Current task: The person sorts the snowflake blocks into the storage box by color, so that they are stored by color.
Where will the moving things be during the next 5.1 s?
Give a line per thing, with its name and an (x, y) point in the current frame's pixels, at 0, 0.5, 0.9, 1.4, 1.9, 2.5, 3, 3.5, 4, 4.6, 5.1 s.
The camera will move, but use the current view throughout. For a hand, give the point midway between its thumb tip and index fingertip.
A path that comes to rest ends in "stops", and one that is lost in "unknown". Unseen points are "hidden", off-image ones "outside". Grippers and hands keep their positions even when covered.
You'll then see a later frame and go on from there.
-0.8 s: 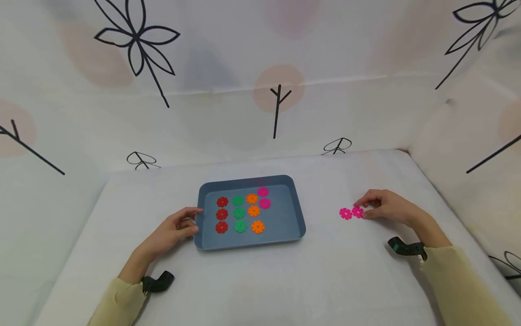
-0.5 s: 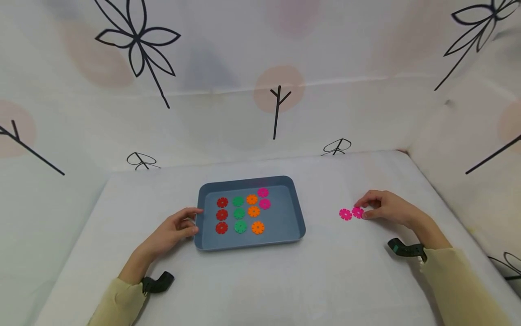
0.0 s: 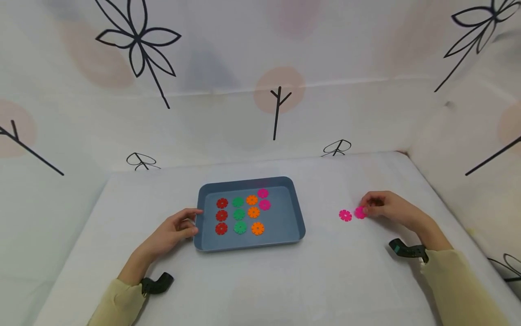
pink snowflake block: (361, 213) (361, 206) (363, 201) (337, 200) (306, 202) (275, 210) (267, 215) stops
right hand: (371, 211) (372, 201) (372, 197) (347, 200) (316, 202) (284, 209) (274, 212) (275, 212) (275, 213) (274, 208) (305, 190)

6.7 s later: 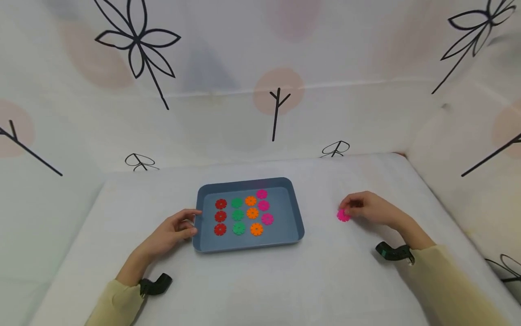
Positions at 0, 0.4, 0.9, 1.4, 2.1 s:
pink snowflake block: (344, 215) (332, 204) (296, 202) (270, 215) (269, 225)
right hand: (351, 212) (342, 201) (304, 199) (273, 212) (275, 220)

